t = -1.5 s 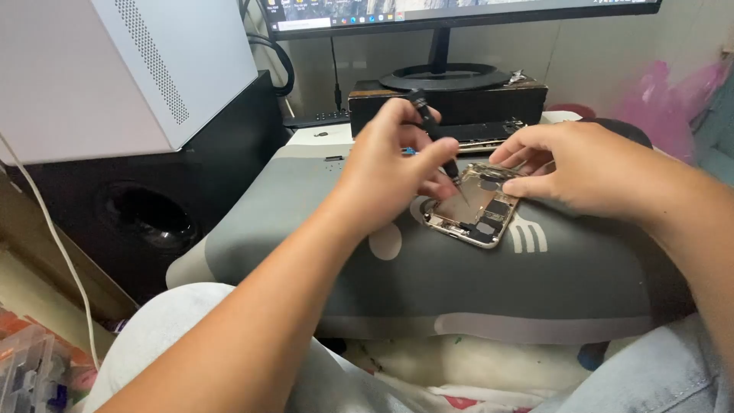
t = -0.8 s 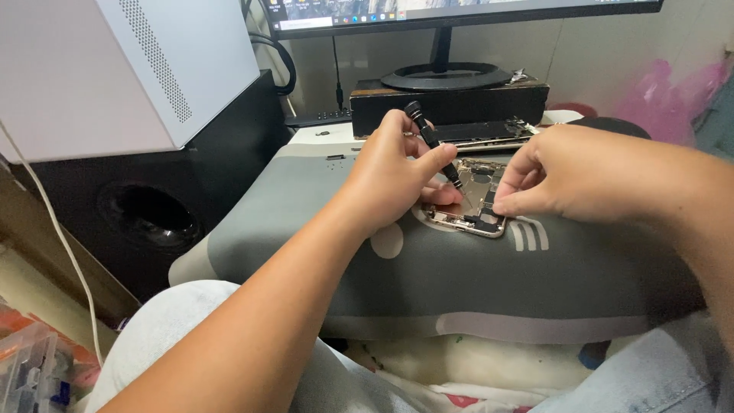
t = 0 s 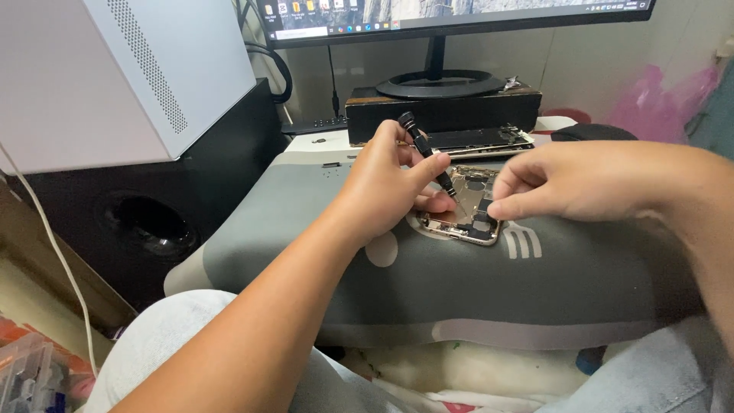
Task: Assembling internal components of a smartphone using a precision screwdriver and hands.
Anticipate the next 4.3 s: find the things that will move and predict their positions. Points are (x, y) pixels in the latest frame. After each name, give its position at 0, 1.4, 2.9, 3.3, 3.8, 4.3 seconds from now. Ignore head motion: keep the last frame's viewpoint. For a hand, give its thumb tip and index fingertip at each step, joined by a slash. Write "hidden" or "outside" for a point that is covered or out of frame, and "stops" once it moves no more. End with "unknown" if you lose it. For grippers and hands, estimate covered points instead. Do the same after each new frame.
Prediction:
black precision screwdriver: (431, 159) (409, 130) (278, 150) (285, 161) (288, 143) (289, 120)
open gold phone chassis: (462, 205) (467, 205) (472, 209) (499, 205) (510, 193) (510, 193)
small black phone component: (484, 211) (473, 214) (301, 174) (302, 173) (308, 171) (308, 171)
left hand: (447, 154)/(418, 147) (420, 117)/(413, 130) (298, 157)/(297, 177) (310, 175)/(281, 161) (309, 155)/(287, 141) (302, 113)/(304, 119)
right hand: (492, 212)/(504, 220) (490, 201)/(495, 219) (431, 207)/(437, 211) (465, 210)/(495, 163) (452, 199)/(438, 169) (382, 219)/(370, 198)

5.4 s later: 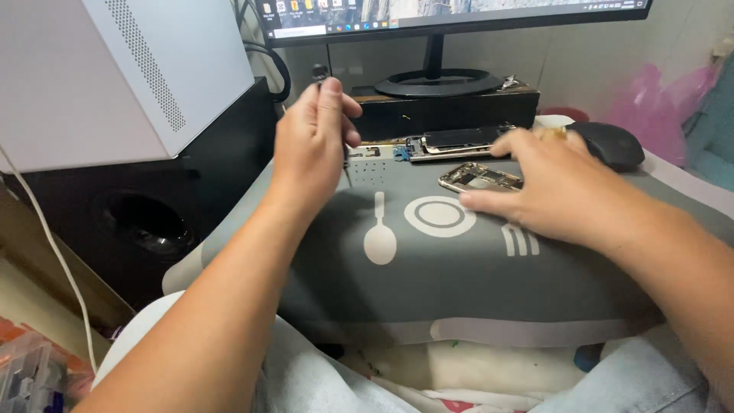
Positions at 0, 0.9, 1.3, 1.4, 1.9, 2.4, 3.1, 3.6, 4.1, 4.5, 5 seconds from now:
black precision screwdriver: (335, 128) (351, 126) (353, 126) (354, 126) (365, 133) (370, 136) (368, 139) (370, 139) (370, 135) (437, 155) (447, 161)
open gold phone chassis: (505, 188) (471, 208) (476, 206) (476, 207) (480, 206) (481, 205) (481, 205) (481, 205) (481, 205) (470, 204) (478, 206)
phone logic board: (499, 178) (451, 195) stops
left hand: (331, 83)/(356, 117) (362, 124)/(357, 100) (365, 122)/(358, 100) (367, 123)/(357, 99) (378, 133)/(348, 73) (386, 141)/(370, 85) (382, 142)/(369, 87) (381, 143)/(368, 87) (378, 135)/(375, 79) (425, 190)/(448, 209) (436, 205)/(455, 223)
right hand: (461, 201)/(494, 152) (424, 216)/(424, 218) (434, 205)/(426, 209) (438, 209)/(409, 202) (463, 210)/(452, 188) (472, 180)/(465, 189) (464, 187)/(476, 195) (467, 177)/(462, 189) (464, 178)/(459, 180) (475, 173)/(456, 173) (471, 176)/(467, 189)

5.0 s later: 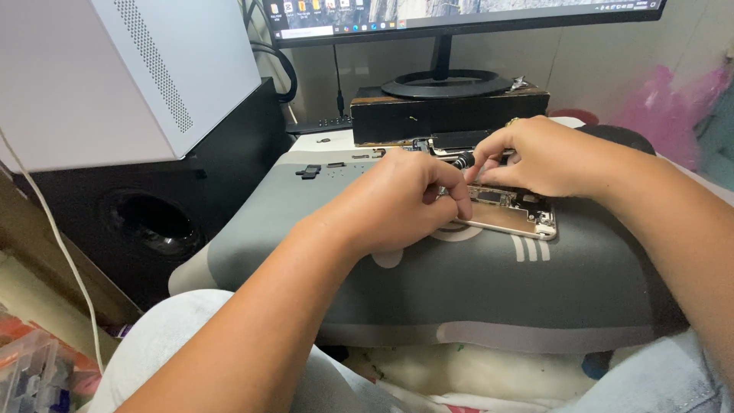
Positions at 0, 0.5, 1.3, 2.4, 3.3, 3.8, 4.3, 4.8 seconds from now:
black precision screwdriver: (456, 163) (451, 150) hidden hidden (341, 108) (419, 120) (445, 135) (450, 135)
small metal bracket: hidden (476, 190) hidden (342, 157) stops
left hand: (446, 207)/(464, 226) (437, 192)/(469, 212) (371, 145)/(374, 152) (338, 156)/(337, 156) (325, 90)/(350, 82) (435, 117)/(403, 63) (465, 141)/(444, 79) (467, 141)/(451, 77)
right hand: (480, 178)/(476, 191) (487, 185)/(500, 193) (456, 172)/(456, 164) (486, 230)/(461, 176) (487, 233)/(464, 177) (470, 222)/(464, 205) (482, 211)/(479, 206) (496, 207)/(483, 205)

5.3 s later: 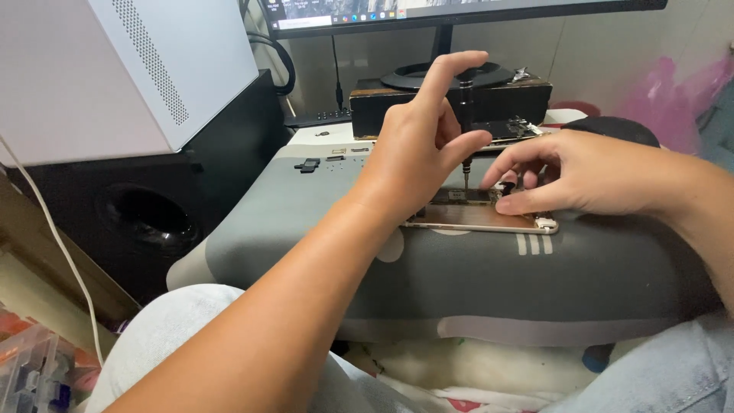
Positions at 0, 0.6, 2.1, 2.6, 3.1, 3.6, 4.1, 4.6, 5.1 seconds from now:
black precision screwdriver: (467, 126) (469, 129) (444, 125) (447, 128) (457, 126) (463, 125) (433, 114) (303, 116) (309, 118)
left hand: (483, 142)/(484, 63) (471, 135)/(484, 52) (455, 131)/(439, 62) (458, 134)/(445, 63) (460, 139)/(467, 58) (471, 150)/(480, 54) (446, 129)/(419, 37) (312, 116)/(302, 107) (323, 119)/(307, 115)
right hand: (497, 207)/(486, 200) (490, 201)/(490, 201) (482, 203)/(483, 199) (481, 201)/(480, 200) (482, 205)/(483, 199) (482, 204)/(481, 198) (481, 201)/(477, 199) (467, 217)/(455, 194) (471, 236)/(454, 193)

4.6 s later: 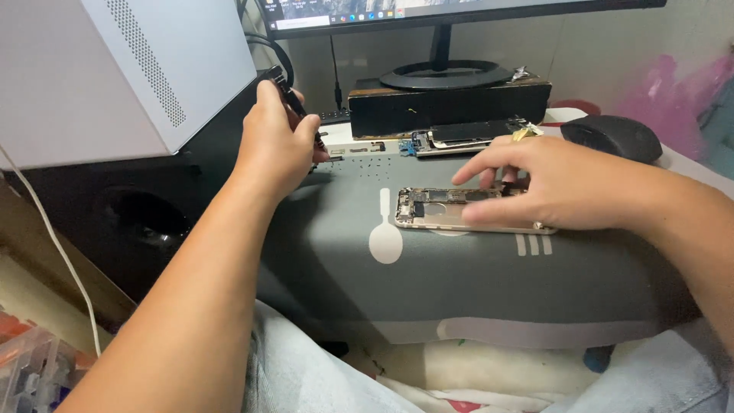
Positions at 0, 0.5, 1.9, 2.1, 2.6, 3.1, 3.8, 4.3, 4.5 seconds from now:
black precision screwdriver: (300, 117) (306, 120) (304, 121) (291, 109) (311, 109) (393, 113) (363, 81) (270, 153) (267, 153)
phone logic board: (451, 196) (451, 196) (449, 191) (449, 191) (448, 185) (453, 135) (399, 98) (296, 199) (294, 196)
left hand: (310, 117)/(299, 108) (320, 120)/(304, 116) (308, 118)/(300, 111) (295, 106)/(286, 102) (314, 93)/(313, 88) (436, 124)/(425, 126) (396, 67)/(395, 88) (300, 186)/(287, 190) (302, 180)/(261, 192)
right hand: (465, 218)/(453, 195) (468, 238)/(452, 194) (461, 197)/(465, 200) (460, 197)/(463, 199) (462, 176)/(469, 181) (478, 131)/(480, 158) (459, 108)/(437, 125) (504, 122)/(486, 128) (503, 132)/(487, 140)

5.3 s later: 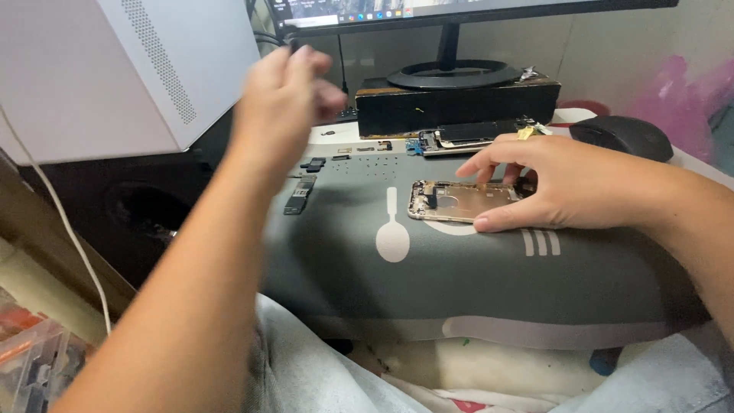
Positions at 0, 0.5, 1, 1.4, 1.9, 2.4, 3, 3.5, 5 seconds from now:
black precision screwdriver: (298, 75) (389, 118) (401, 128) (403, 128) (412, 133) (422, 122) (425, 122) (427, 122) (307, 118)
left hand: (304, 52)/(329, 67) (400, 123)/(372, 60) (414, 134)/(389, 75) (418, 136)/(396, 73) (421, 137)/(404, 72) (430, 136)/(426, 60) (417, 131)/(433, 60) (433, 135)/(440, 60) (314, 115)/(300, 109)
right hand: (476, 227)/(460, 186) (461, 220)/(443, 192) (453, 216)/(431, 200) (452, 217)/(431, 200) (452, 217)/(435, 200) (452, 217)/(431, 199) (452, 219)/(436, 199) (453, 217)/(433, 200) (460, 217)/(437, 201)

